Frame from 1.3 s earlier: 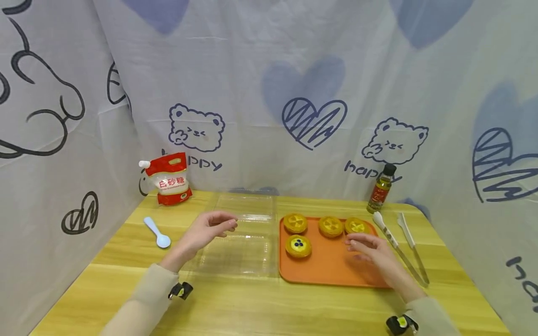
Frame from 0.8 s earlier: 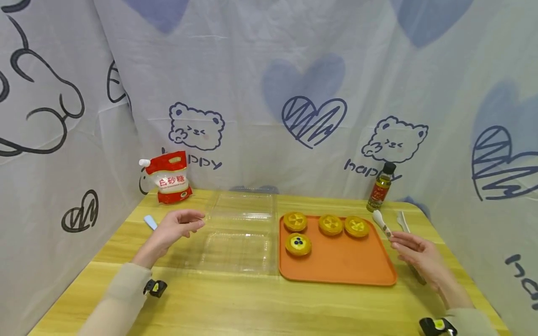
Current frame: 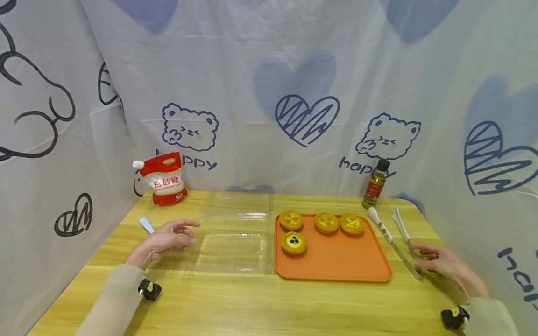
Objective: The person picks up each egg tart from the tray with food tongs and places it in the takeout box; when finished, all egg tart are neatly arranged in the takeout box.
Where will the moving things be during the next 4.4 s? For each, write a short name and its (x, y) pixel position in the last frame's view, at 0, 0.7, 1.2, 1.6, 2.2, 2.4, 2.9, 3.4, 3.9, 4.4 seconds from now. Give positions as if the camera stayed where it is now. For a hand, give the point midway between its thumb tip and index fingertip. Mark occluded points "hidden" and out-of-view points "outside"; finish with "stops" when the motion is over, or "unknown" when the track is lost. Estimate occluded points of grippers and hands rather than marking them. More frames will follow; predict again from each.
white-tipped food tongs: (399, 243) (402, 241) (397, 234) (390, 234) (383, 237) (383, 237) (382, 238) (385, 235) (384, 231) (373, 229)
egg tart with yellow fruit: (352, 224) (352, 224) (352, 224) (352, 224) (352, 224) (352, 224) (352, 224) (354, 221) (353, 214) (340, 210)
right hand: (402, 248) (398, 246) (398, 239) (394, 237) (387, 240) (386, 240) (386, 240) (389, 238) (388, 235) (377, 231)

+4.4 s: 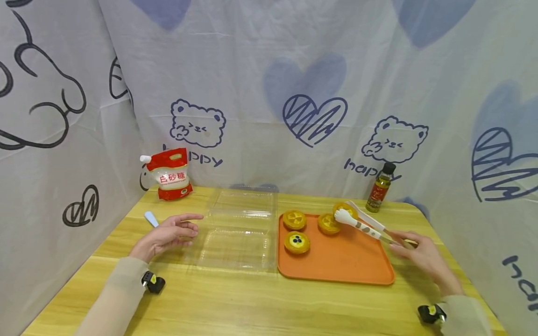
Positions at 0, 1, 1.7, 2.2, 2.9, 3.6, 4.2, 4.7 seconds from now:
white-tipped food tongs: (379, 231) (336, 224) (299, 227) (289, 229) (274, 230) (263, 230) (257, 233) (252, 234)
egg tart with yellow fruit: (345, 212) (302, 208) (267, 217) (257, 220) (242, 223) (230, 223) (224, 230) (221, 233)
right hand: (380, 234) (340, 229) (309, 231) (299, 232) (284, 232) (272, 229) (266, 231) (261, 231)

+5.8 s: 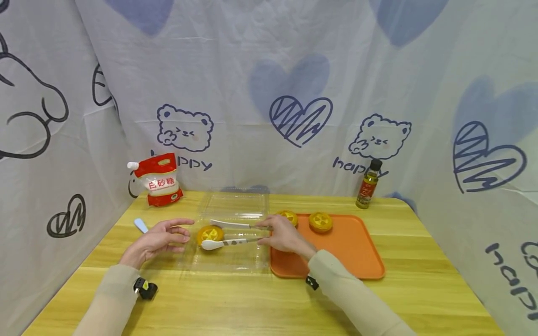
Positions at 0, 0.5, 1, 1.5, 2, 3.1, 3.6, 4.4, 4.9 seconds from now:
white-tipped food tongs: (246, 234) (244, 234) (244, 234) (255, 233) (270, 230) (308, 231) (320, 234) (329, 244) (329, 245)
right hand: (255, 230) (254, 232) (254, 231) (262, 229) (278, 229) (315, 231) (327, 234) (335, 240) (334, 243)

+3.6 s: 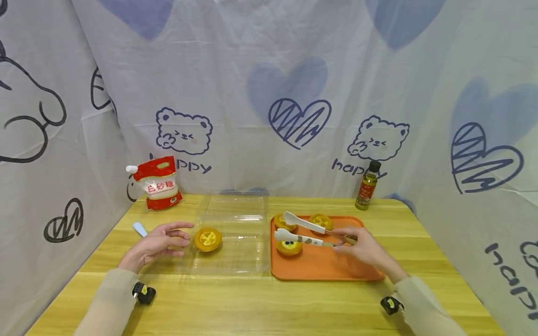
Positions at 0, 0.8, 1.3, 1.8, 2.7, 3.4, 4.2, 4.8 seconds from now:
white-tipped food tongs: (320, 236) (329, 245) (329, 247) (329, 246) (314, 238) (297, 240) (278, 246) (264, 249)
egg tart with blueberries: (289, 245) (289, 245) (289, 245) (289, 244) (271, 230) (254, 237) (235, 248) (221, 255)
right hand: (327, 236) (335, 242) (334, 244) (335, 244) (323, 235) (305, 237) (287, 241) (273, 243)

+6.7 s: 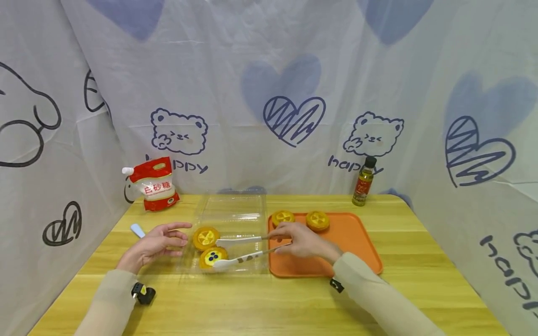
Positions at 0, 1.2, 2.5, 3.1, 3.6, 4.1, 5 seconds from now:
white-tipped food tongs: (260, 247) (298, 226) (339, 228) (352, 228) (356, 227) (351, 229) (341, 223)
egg tart with yellow fruit: (318, 221) (318, 221) (318, 221) (318, 221) (318, 221) (316, 221) (305, 213)
right hand: (268, 241) (304, 226) (342, 228) (356, 229) (359, 228) (355, 228) (346, 224)

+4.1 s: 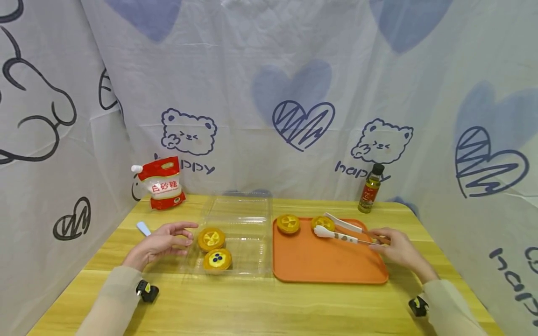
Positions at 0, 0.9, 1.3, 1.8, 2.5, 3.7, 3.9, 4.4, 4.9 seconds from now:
white-tipped food tongs: (357, 235) (347, 229) (341, 229) (330, 229) (310, 227) (281, 234) (278, 234) (273, 235) (279, 234)
egg tart with yellow fruit: (323, 226) (311, 218) (305, 219) (294, 220) (271, 220) (246, 238) (244, 238) stops
right hand: (360, 235) (352, 230) (347, 231) (336, 230) (315, 227) (289, 231) (285, 230) stops

